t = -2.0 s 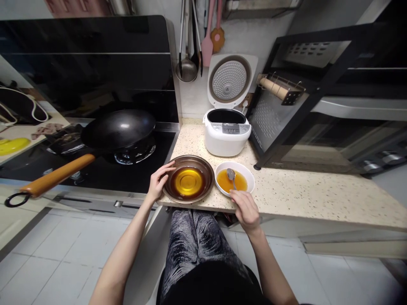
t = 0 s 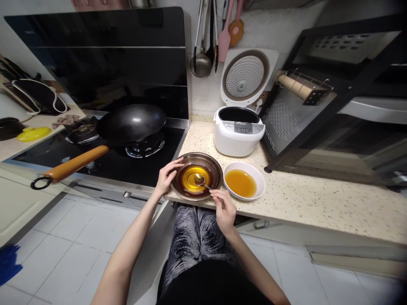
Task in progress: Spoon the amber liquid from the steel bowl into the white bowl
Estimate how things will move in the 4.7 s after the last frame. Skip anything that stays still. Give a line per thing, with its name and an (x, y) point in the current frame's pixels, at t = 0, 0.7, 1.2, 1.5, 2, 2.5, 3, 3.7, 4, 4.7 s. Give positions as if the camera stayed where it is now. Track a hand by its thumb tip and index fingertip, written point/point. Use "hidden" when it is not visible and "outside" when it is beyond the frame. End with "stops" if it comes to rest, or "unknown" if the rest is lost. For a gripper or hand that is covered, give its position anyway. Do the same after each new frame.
metal spoon: (204, 184) (205, 181) (208, 184) (214, 183) (234, 178) (239, 179) (240, 180) (206, 187) (204, 186) (203, 182)
right hand: (217, 196)/(211, 198) (217, 199)/(211, 199) (222, 202)/(216, 202) (228, 202)/(222, 202) (248, 198)/(243, 196) (243, 201)/(235, 195) (251, 199)/(246, 197) (218, 198)/(213, 200) stops

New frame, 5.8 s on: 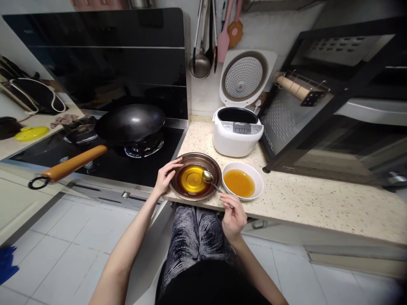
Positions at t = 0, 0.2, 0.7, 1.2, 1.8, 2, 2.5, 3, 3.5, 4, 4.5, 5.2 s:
metal spoon: (212, 182) (219, 180) (238, 178) (239, 177) (224, 180) (208, 185) (203, 187) (203, 182) (203, 183) (209, 183) (223, 180) (238, 178)
right hand: (227, 202)/(220, 202) (234, 201)/(228, 199) (247, 197)/(242, 194) (243, 202)/(233, 194) (241, 200)/(237, 199) (223, 199)/(218, 200) (215, 197)/(209, 199) (214, 199)/(209, 199) (216, 200)/(210, 199) (223, 201)/(217, 201) (237, 198)/(231, 196) (243, 200)/(235, 193)

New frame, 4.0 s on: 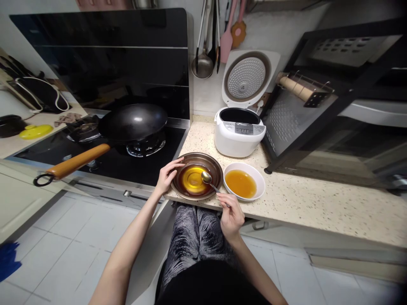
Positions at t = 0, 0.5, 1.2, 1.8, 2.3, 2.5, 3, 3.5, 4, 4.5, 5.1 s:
metal spoon: (211, 183) (225, 180) (240, 178) (243, 180) (212, 185) (209, 186) (207, 186) (205, 181) (206, 182) (211, 183) (230, 178)
right hand: (224, 201)/(218, 201) (239, 198)/(233, 197) (245, 200)/(236, 194) (252, 200)/(246, 196) (225, 199)/(219, 199) (221, 197)/(215, 198) (218, 195)/(212, 196) (218, 198)/(211, 198) (218, 198)/(212, 198) (224, 200)/(218, 201) (244, 198)/(238, 196)

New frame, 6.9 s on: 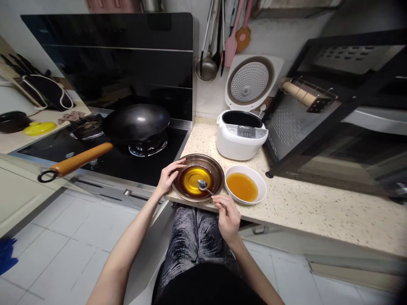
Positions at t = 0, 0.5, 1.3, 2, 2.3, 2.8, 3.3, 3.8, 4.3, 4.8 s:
metal spoon: (207, 189) (206, 189) (206, 185) (219, 183) (235, 181) (245, 184) (243, 184) (216, 187) (207, 187) (206, 187)
right hand: (220, 202)/(214, 203) (218, 199)/(212, 200) (220, 202)/(214, 202) (233, 202)/(228, 201) (250, 202)/(244, 199) (252, 206)/(244, 200) (251, 208)/(242, 201) (232, 205)/(225, 204) (220, 200)/(214, 201) (219, 199)/(213, 200)

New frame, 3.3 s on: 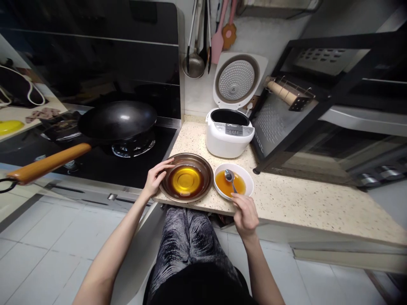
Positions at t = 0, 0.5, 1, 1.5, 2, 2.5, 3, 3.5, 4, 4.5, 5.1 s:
metal spoon: (231, 181) (204, 186) (196, 187) (195, 186) (194, 182) (196, 185) (205, 184) (224, 179) (231, 180) (231, 181) (196, 188)
right hand: (239, 205)/(230, 199) (220, 203)/(214, 203) (208, 199)/(203, 200) (208, 198)/(201, 199) (207, 201)/(201, 201) (210, 202)/(203, 203) (220, 203)/(213, 203) (237, 199)/(232, 197) (237, 201)/(229, 196) (243, 202)/(237, 199) (210, 200)/(203, 202)

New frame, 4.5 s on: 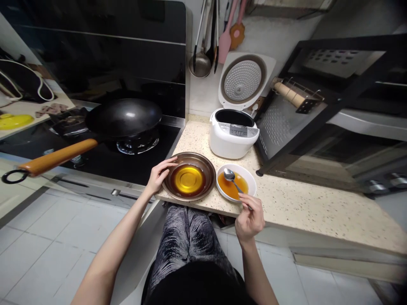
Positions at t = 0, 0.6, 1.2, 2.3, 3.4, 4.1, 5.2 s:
metal spoon: (234, 182) (199, 187) (197, 186) (198, 184) (230, 179) (233, 182) (200, 187)
right hand: (245, 204)/(239, 200) (212, 200)/(205, 201) (208, 198)/(203, 199) (211, 202)/(205, 201) (243, 200)/(239, 197) (238, 204)/(229, 197) (210, 198)/(205, 198)

